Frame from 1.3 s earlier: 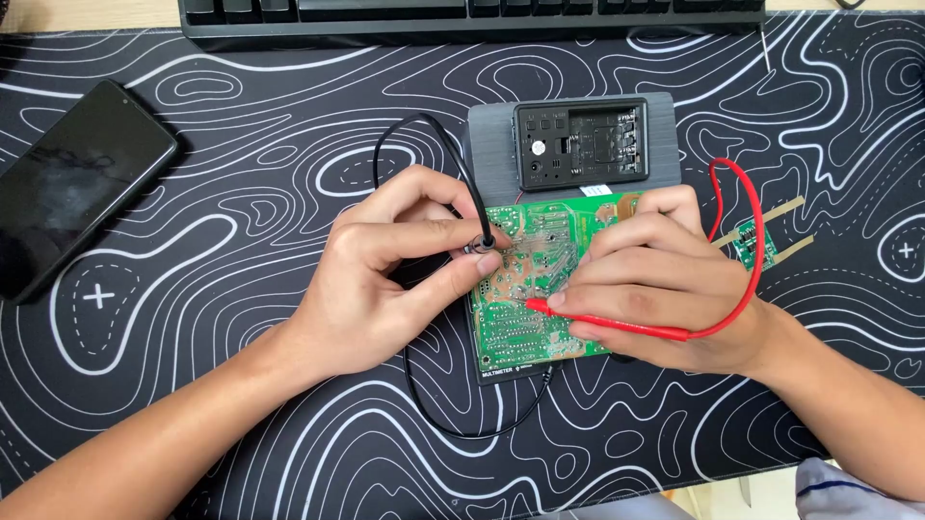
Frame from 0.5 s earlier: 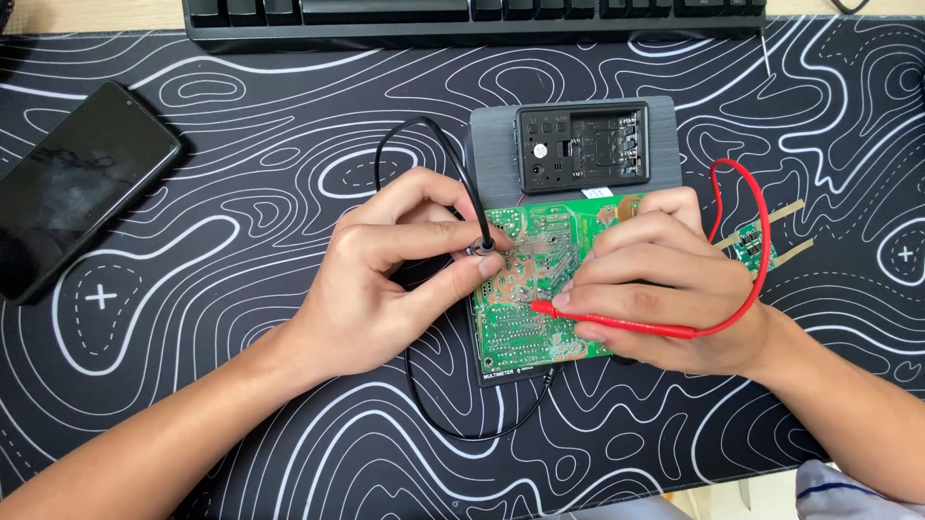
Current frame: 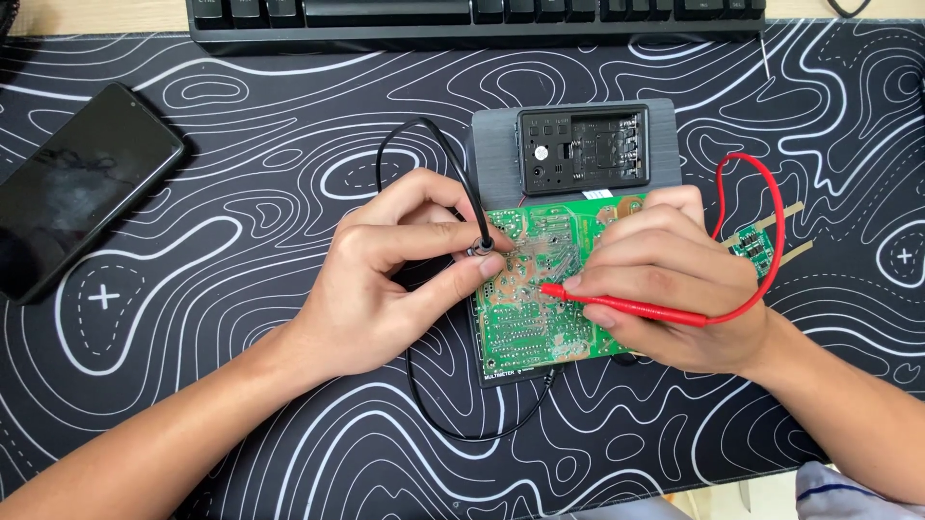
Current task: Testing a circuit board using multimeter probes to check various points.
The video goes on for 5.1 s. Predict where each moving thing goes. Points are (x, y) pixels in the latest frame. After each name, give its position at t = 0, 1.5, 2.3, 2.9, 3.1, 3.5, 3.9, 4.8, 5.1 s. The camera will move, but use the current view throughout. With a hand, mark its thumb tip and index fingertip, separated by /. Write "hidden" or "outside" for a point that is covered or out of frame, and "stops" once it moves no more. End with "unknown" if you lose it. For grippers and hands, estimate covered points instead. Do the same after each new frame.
red multimeter probe: (622, 305) (619, 323) (617, 324) (618, 324) (616, 321) (619, 325) (617, 322) (619, 294) (624, 290)
left hand: (495, 261)/(498, 260) (494, 259)/(483, 272) (492, 259)/(480, 275) (494, 259)/(489, 272) (496, 259)/(488, 272) (494, 259)/(480, 276) (494, 261)/(494, 263) (496, 262)/(513, 247) (494, 259)/(484, 276)
right hand: (588, 305)/(570, 291) (580, 333)/(570, 314) (580, 335)/(565, 314) (578, 336)/(566, 314) (577, 331)/(563, 310) (582, 338)/(567, 317) (579, 333)/(567, 315) (588, 301)/(567, 281) (589, 297)/(573, 279)

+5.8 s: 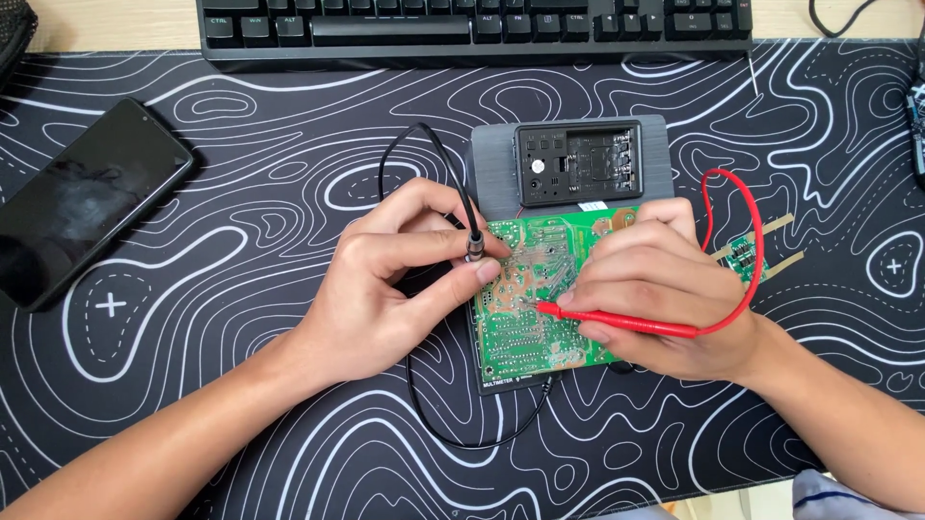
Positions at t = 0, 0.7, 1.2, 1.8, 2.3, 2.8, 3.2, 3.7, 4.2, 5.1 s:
red multimeter probe: (616, 321) (618, 316) (619, 306) (612, 306) (601, 329) (600, 327) (603, 325) (607, 313) (612, 304) (617, 299)
left hand: (493, 267)/(491, 279) (491, 265)/(484, 278) (492, 264)/(478, 280) (491, 265)/(467, 284) (491, 265)/(472, 280) (491, 267)/(471, 282) (490, 266)/(471, 283) (491, 265)/(461, 291) (493, 268)/(491, 271) (492, 265)/(482, 285)
right hand: (581, 325)/(565, 308) (586, 322)/(567, 303) (588, 310)/(572, 290) (585, 302)/(562, 286) (584, 317)/(553, 306) (588, 308)/(553, 308) (589, 313)/(556, 309) (601, 308)/(572, 305) (583, 306)/(575, 296) (593, 301)/(576, 284)

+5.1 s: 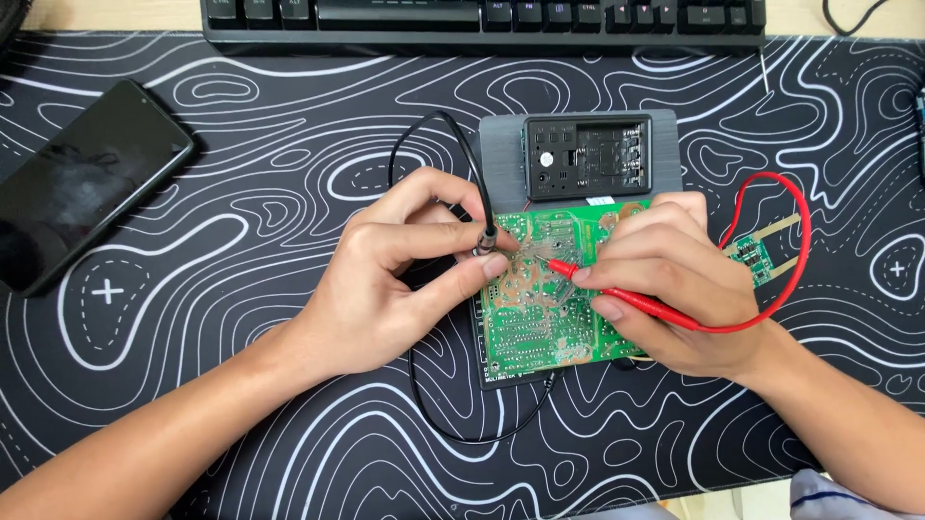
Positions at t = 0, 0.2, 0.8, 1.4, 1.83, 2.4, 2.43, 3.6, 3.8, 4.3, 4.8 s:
left hand: (499, 260)/(488, 279) (502, 264)/(517, 253) (500, 261)/(503, 267) (501, 263)/(509, 261) (502, 263)/(516, 254) (503, 262)/(517, 254) (502, 263)/(516, 255) (503, 264)/(517, 253) (504, 261)/(515, 256) (502, 263)/(508, 268) (502, 263)/(508, 268)
right hand: (599, 298)/(581, 281) (599, 300)/(584, 282) (603, 303)/(585, 293) (601, 306)/(582, 293) (598, 313)/(582, 302) (595, 307)/(580, 295) (595, 308)/(580, 296) (596, 314)/(579, 300) stops

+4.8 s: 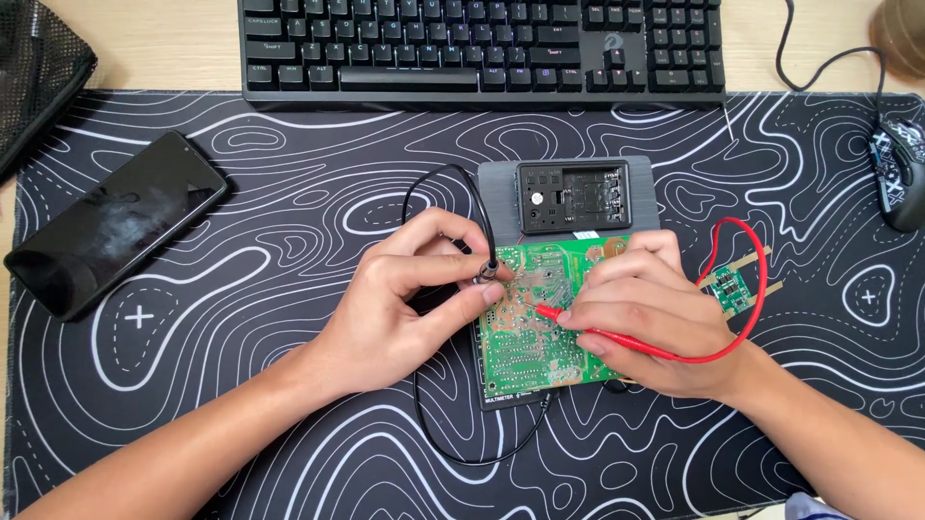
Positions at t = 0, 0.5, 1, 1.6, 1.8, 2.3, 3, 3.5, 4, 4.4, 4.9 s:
left hand: (497, 288)/(503, 293) (497, 288)/(505, 287) (496, 288)/(489, 303) (498, 291)/(514, 275) stops
right hand: (582, 336)/(566, 327) (579, 337)/(561, 326) (584, 337)/(568, 333) (578, 334)/(562, 322) (579, 332)/(560, 321) (577, 342)/(564, 327) (578, 338)/(559, 324) (584, 326)/(570, 318) (581, 345)/(565, 334) (577, 351)/(563, 336) (584, 358)/(567, 342)

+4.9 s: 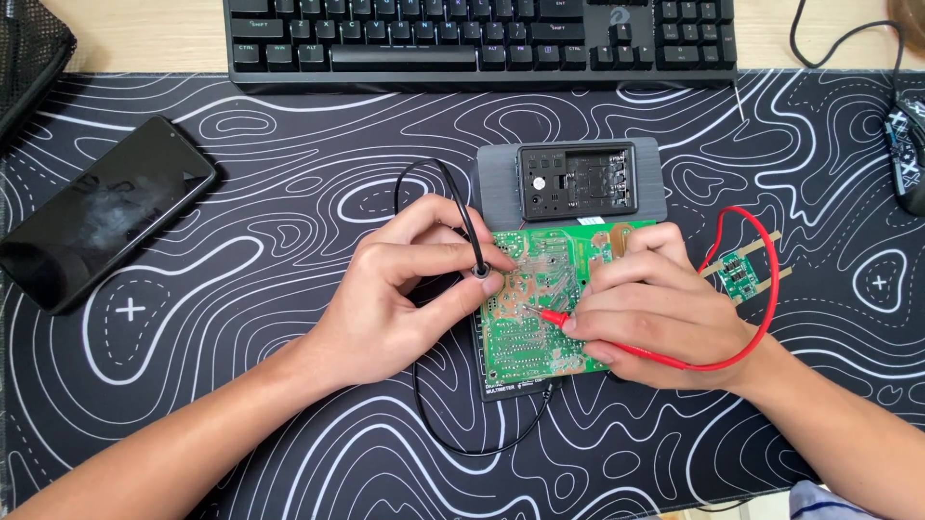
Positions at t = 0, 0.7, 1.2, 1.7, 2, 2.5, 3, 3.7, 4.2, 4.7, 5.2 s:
red multimeter probe: (611, 342) (608, 344) (604, 346) (604, 357) (605, 357) (605, 360) (604, 363) (605, 357) (603, 361) (608, 346) (610, 321)
right hand: (587, 349)/(570, 332) (578, 344)/(563, 333) (579, 345)/(562, 337) (576, 357)/(559, 346) (577, 358)/(560, 347) (576, 363)/(558, 348) (577, 367)/(558, 352) (578, 357)/(561, 348) (578, 367)/(556, 352) (580, 348)/(564, 340) (586, 320)/(570, 314)

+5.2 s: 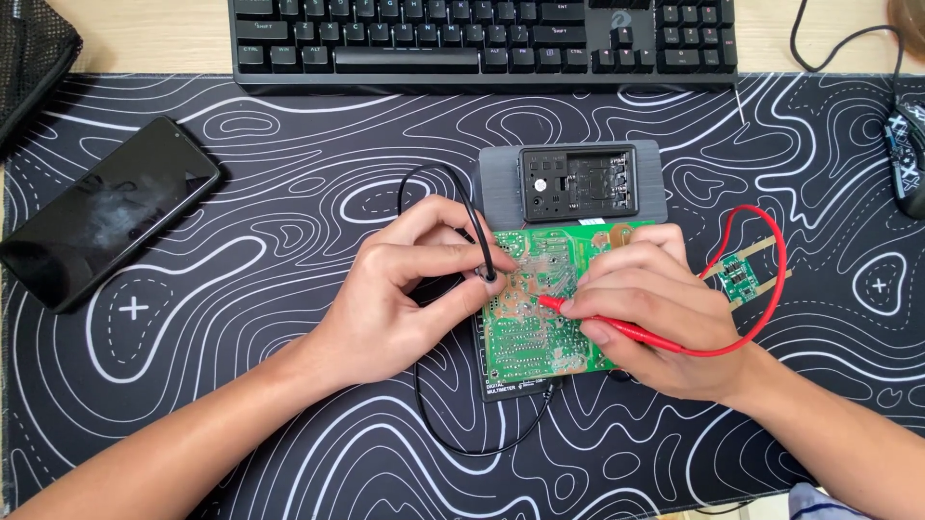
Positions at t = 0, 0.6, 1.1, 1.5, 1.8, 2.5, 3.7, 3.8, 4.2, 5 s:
black multimeter probe: (487, 274) (486, 270) (484, 266) (481, 266) (494, 275) (488, 257) (492, 263) (492, 260) (489, 254) (497, 272)
left hand: (497, 283)/(517, 266) (498, 280)/(516, 266) (498, 278)/(515, 271) (497, 275)/(499, 292) (496, 281)/(512, 274) (500, 274)/(495, 285) (502, 279)/(509, 264) (501, 278)/(508, 263) (499, 274)/(497, 282) (502, 285)/(517, 269)

